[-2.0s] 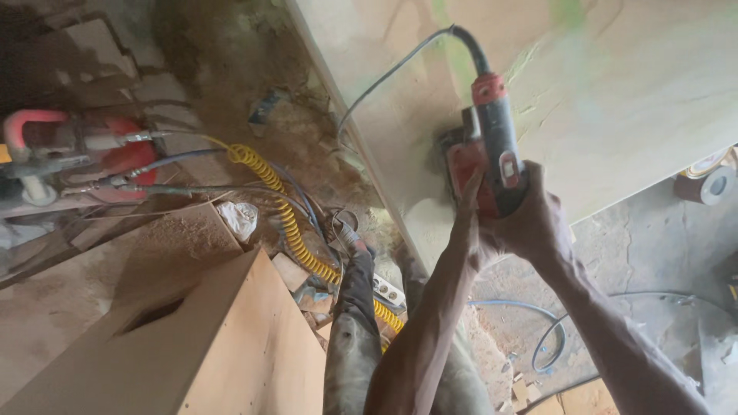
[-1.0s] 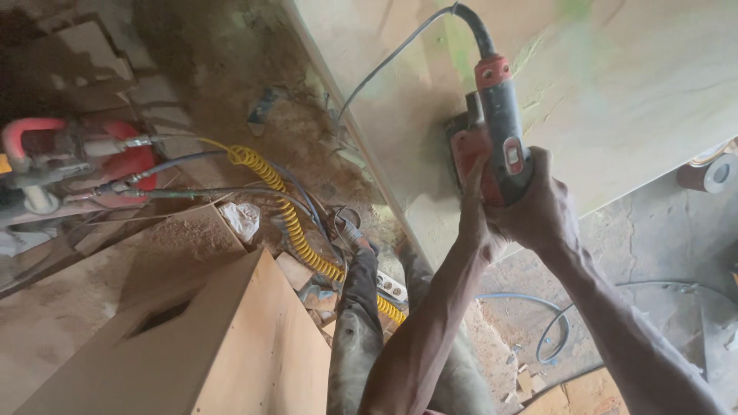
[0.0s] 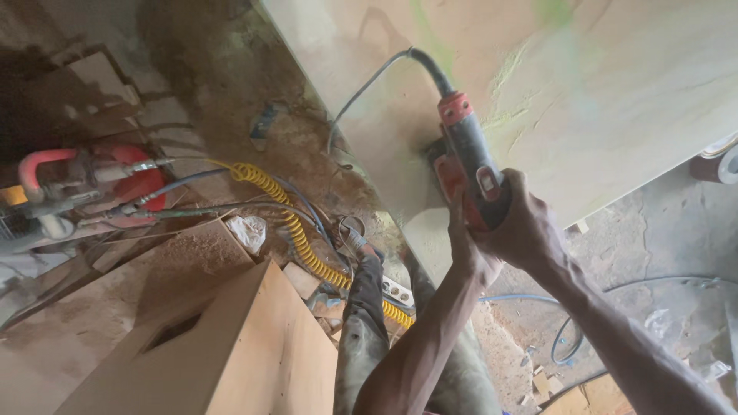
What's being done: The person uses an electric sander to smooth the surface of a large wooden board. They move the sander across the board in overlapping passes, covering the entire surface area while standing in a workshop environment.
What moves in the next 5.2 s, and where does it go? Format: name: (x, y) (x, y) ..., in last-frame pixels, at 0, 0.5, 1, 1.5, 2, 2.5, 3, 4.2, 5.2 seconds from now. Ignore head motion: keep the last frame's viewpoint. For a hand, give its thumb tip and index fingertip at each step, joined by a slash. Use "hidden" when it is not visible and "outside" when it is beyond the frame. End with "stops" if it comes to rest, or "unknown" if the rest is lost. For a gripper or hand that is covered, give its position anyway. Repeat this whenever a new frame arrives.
red and gray electric sander: (469, 168) (474, 167) (476, 177) (479, 189) (465, 189) (463, 173) (458, 164) (478, 203) (473, 167)
left hand: (464, 181)/(481, 176) (465, 186)/(485, 182) (467, 198)/(481, 194) (475, 205)/(483, 201) (457, 203)/(470, 197) (462, 194)/(478, 193) (454, 170)/(484, 170) (447, 203)/(472, 197) (521, 184)/(561, 170)
right hand: (469, 233)/(498, 183) (473, 238)/(502, 184) (471, 246)/(502, 196) (471, 256)/(504, 208) (457, 254)/(490, 206) (461, 240)/(491, 194) (454, 227)/(484, 188) (468, 267)/(504, 222) (458, 213)/(491, 186)

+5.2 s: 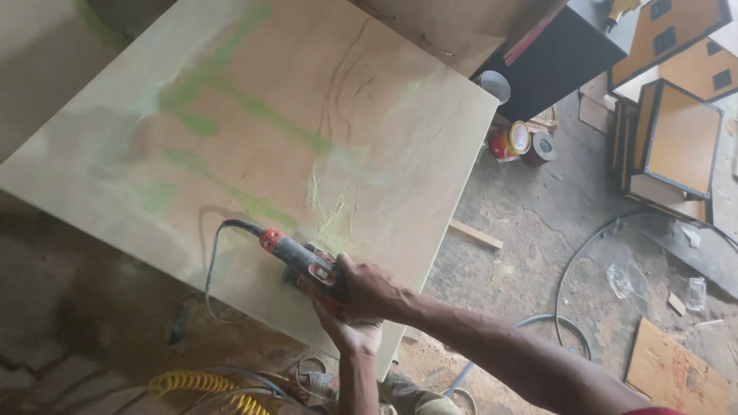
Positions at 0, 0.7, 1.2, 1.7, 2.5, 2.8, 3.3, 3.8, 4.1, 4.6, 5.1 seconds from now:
red and gray electric sander: (311, 267) (314, 254) (307, 260) (319, 276) (324, 266) (311, 268) (291, 253) (289, 262) (292, 262) (294, 258) (291, 263)
left hand: (343, 260)/(372, 234) (310, 276)/(337, 253) (302, 286)/(325, 263) (314, 291)/(334, 269) (319, 286)/(335, 269) (308, 284)/(328, 266) (291, 278)/(317, 260) (291, 280)/(319, 261) (290, 282)/(319, 261) (286, 283)/(318, 260) (281, 291)/(311, 268)
right hand: (326, 305)/(339, 271) (345, 300)/(350, 255) (343, 305)/(346, 258) (355, 316)/(356, 270) (353, 311)/(356, 265) (344, 311)/(349, 263) (324, 300)/(326, 252) (323, 305)/(325, 256) (324, 307)/(327, 258) (326, 309)/(331, 256) (322, 312)/(325, 260)

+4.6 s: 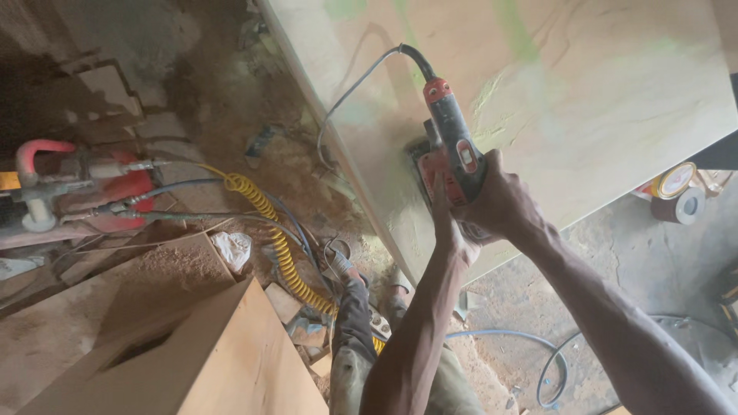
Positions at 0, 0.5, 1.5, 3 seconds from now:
red and gray electric sander: (450, 150) (443, 153) (403, 207) (352, 72)
left hand: (440, 168)/(464, 167) (430, 172)/(451, 170) (406, 285)/(393, 275) (368, 81)/(328, 59)
right hand: (446, 216)/(481, 171) (440, 216)/(472, 171) (432, 255)/(433, 211) (380, 86)/(358, 38)

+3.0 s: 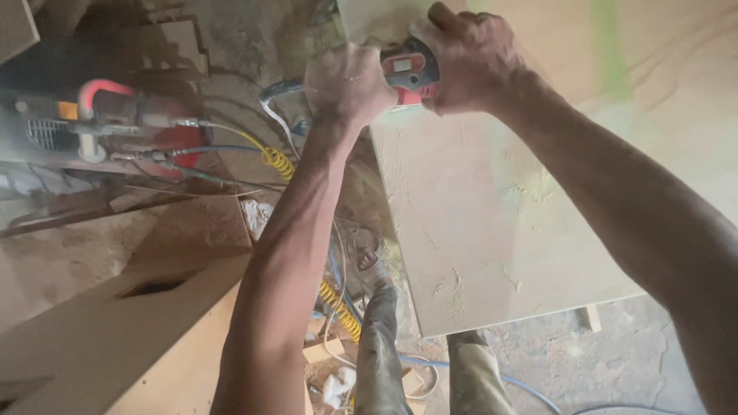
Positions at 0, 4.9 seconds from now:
red and gray electric sander: (404, 74) (526, 54)
left hand: (418, 87)/(381, 55) (517, 67)/(496, 52)
right hand: (431, 95)/(417, 37) (551, 71)/(560, 13)

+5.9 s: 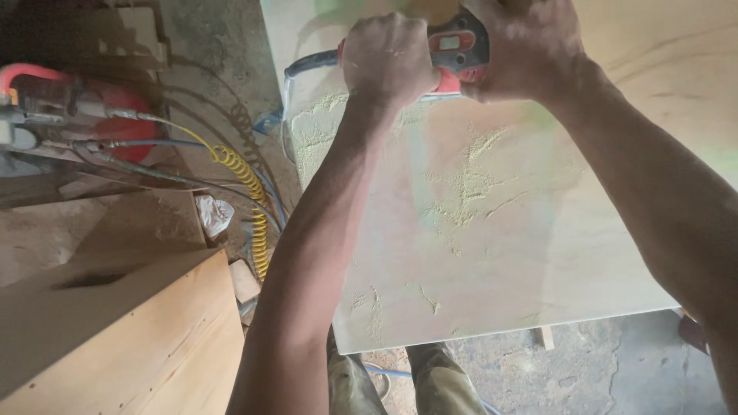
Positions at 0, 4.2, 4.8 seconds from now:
red and gray electric sander: (445, 54) (342, 77) (383, 185)
left hand: (428, 65)/(413, 58) (326, 95)/(310, 75) (366, 161)/(359, 119)

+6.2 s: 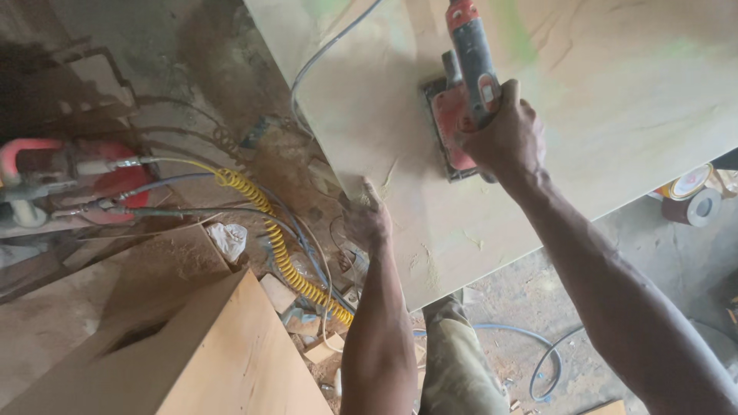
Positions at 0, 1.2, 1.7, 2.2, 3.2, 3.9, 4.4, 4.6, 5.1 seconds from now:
red and gray electric sander: (467, 98) (448, 108) (475, 148) (486, 137) (457, 79) (466, 105) (457, 90) (466, 101) (473, 78)
right hand: (453, 135)/(495, 104) (435, 151)/(474, 115) (456, 191)/(499, 161) (461, 180)/(506, 142) (451, 110)/(480, 84) (451, 146)/(499, 109) (442, 131)/(484, 99) (449, 143)/(495, 112) (455, 116)/(501, 90)

